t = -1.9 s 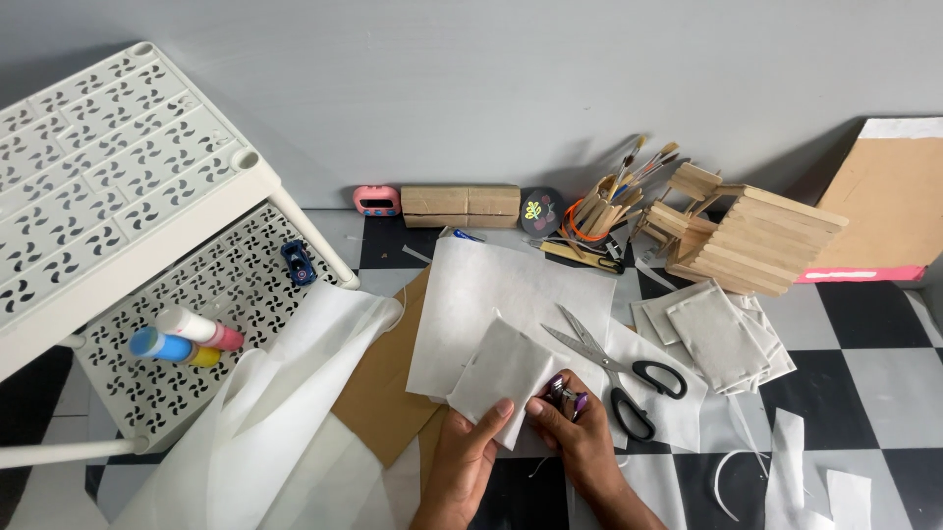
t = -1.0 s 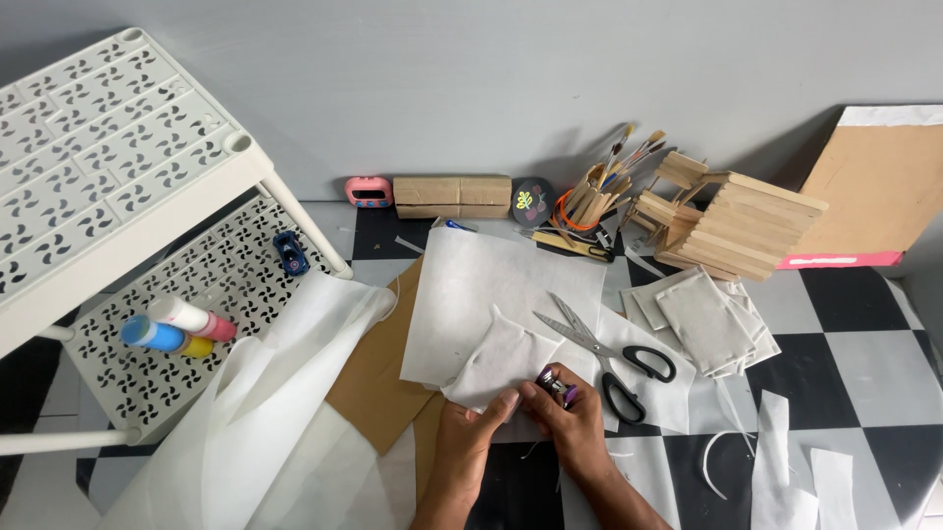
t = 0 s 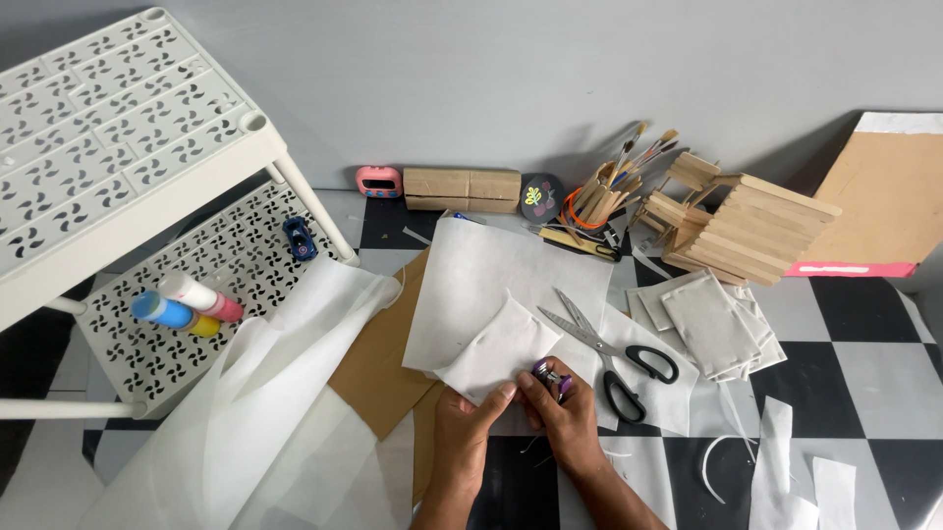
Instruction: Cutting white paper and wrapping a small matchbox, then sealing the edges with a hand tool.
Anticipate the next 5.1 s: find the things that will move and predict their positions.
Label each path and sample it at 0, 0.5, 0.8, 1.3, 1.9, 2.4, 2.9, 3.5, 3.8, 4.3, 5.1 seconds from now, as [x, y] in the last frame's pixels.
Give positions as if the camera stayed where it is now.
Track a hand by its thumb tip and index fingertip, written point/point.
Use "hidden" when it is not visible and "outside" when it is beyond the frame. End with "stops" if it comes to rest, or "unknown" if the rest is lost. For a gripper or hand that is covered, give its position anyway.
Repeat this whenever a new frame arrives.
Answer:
small purple stapler: [553, 380] [553, 380] [544, 378] [528, 388] [523, 393] [521, 392] [519, 393] [521, 392] [524, 390] [527, 386] [586, 382]
left hand: [514, 384]/[508, 365] [514, 384]/[515, 387] [507, 378]/[506, 370] [511, 383]/[503, 368] [507, 385]/[501, 367] [507, 384]/[497, 372] [507, 388]/[500, 374] [506, 387]/[501, 381] [526, 405]/[520, 364] [530, 396]/[521, 370] [478, 366]/[477, 340]
right hand: [519, 373]/[532, 400] [520, 373]/[528, 397] [525, 383]/[522, 379] [524, 390]/[512, 377] [516, 409]/[519, 368] [515, 409]/[519, 367] [512, 409]/[516, 374] [513, 403]/[524, 391] [517, 398]/[529, 389] [523, 390]/[530, 384] [547, 377]/[557, 363]

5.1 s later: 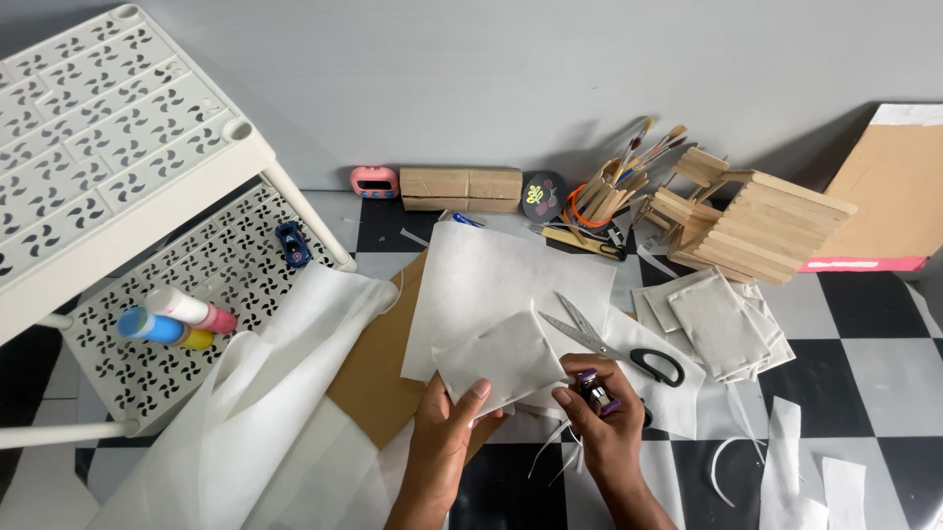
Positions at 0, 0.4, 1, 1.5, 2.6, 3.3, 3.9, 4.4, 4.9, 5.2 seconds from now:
cardboard square wrapped in white paper: [498, 364] [522, 375] [526, 452] [527, 454] [533, 471] [534, 465] [533, 460] [536, 450] [530, 459] [535, 445]
small purple stapler: [595, 393] [619, 390] [579, 402] [579, 396] [564, 399] [563, 402] [563, 406] [565, 409] [570, 415] [577, 423]
left hand: [484, 381]/[481, 351] [519, 415]/[445, 330] [511, 399]/[496, 439] [517, 405]/[488, 446] [538, 428]/[534, 416] [524, 408]/[524, 408] [521, 404]/[522, 404] [521, 399]/[524, 403] [518, 412]/[528, 405] [521, 428]/[532, 410]
right hand: [555, 389]/[565, 373] [576, 388]/[583, 384] [546, 399]/[547, 384] [544, 393]/[550, 395] [535, 420]/[566, 418] [529, 411]/[547, 422] [533, 412]/[543, 420] [531, 409]/[543, 421] [533, 417]/[539, 419] [539, 418]/[543, 422]

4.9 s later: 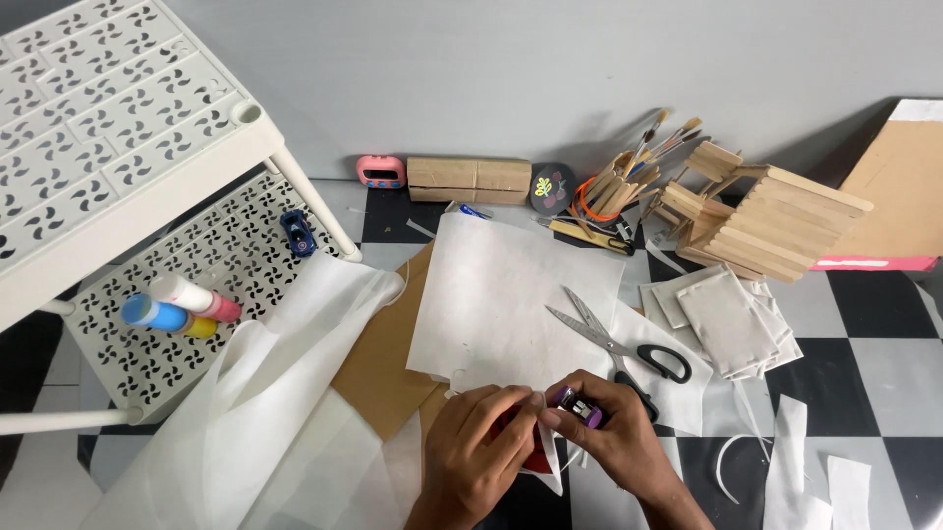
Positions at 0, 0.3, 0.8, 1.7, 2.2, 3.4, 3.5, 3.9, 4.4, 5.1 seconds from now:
cardboard square wrapped in white paper: [539, 453] [545, 439] [523, 370] [504, 353] [495, 360] [488, 367] stops
small purple stapler: [579, 409] [586, 418] [557, 492] [572, 416] [571, 412] [539, 412] [540, 413] [534, 419] stops
left hand: [528, 406]/[539, 399] [532, 422]/[543, 404] [529, 420]/[512, 447] [526, 408]/[512, 428] [523, 413]/[488, 432] [517, 402]/[510, 401] [518, 402]/[512, 403] [516, 404]/[479, 432] stops
right hand: [542, 411]/[547, 414] [549, 412]/[552, 416] [545, 432]/[540, 436] [534, 413]/[554, 426] [533, 413]/[552, 420] [536, 423]/[544, 406] [535, 427]/[536, 407] [525, 432]/[529, 401] [522, 434]/[526, 404] [522, 435]/[531, 414]

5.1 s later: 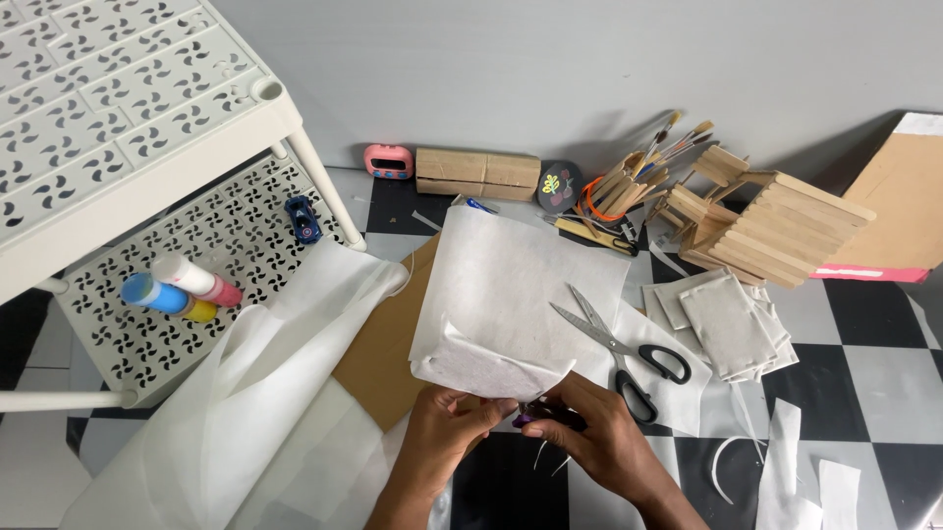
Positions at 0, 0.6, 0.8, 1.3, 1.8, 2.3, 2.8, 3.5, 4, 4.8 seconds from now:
cardboard square wrapped in white paper: [489, 365] [490, 363] [495, 358] [518, 334] [517, 332] [474, 327] [505, 354] [542, 421] [531, 421] [525, 430]
small purple stapler: [536, 415] [537, 414] [538, 409] [533, 390] [527, 383] [575, 396] [599, 411] [598, 421] [571, 410] [558, 406]
left hand: [515, 403]/[478, 430] [516, 403]/[465, 428] [518, 397]/[510, 395] [551, 401]/[544, 375] [545, 391]/[540, 376] [485, 363]/[494, 354] [502, 391]/[512, 390] [538, 413]/[541, 384] [519, 391]/[525, 397] [517, 391]/[523, 403]
right hand: [527, 429]/[535, 409] [533, 421]/[534, 408] [538, 415]/[533, 403] [544, 395]/[528, 384] [536, 387]/[528, 385] [529, 404]/[542, 379] [561, 390]/[563, 377] [552, 404]/[558, 392] [552, 398]/[543, 385] [528, 392]/[529, 387]

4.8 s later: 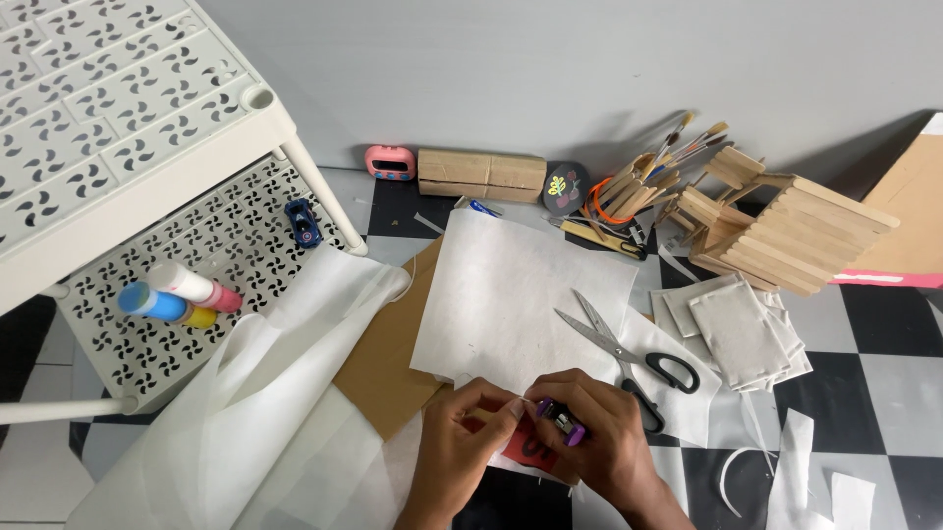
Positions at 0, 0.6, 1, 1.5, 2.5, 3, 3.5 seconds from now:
cardboard square wrapped in white paper: [528, 445] [519, 438] [543, 391] [520, 338] [472, 408] [455, 400] [445, 392]
small purple stapler: [561, 421] [540, 453] [540, 458] [559, 440] [585, 391] [573, 398] [545, 395]
left hand: [519, 403]/[526, 415] [510, 398]/[521, 403] [500, 397]/[506, 381] [507, 397]/[509, 380] [517, 411]/[498, 357] [518, 405]/[511, 378] [512, 404]/[504, 381]
right hand: [531, 405]/[531, 400] [525, 423]/[516, 399] [524, 415]/[511, 396] [527, 420]/[512, 384] [553, 381]/[542, 389] [535, 392]/[528, 397] [547, 409]/[526, 373]

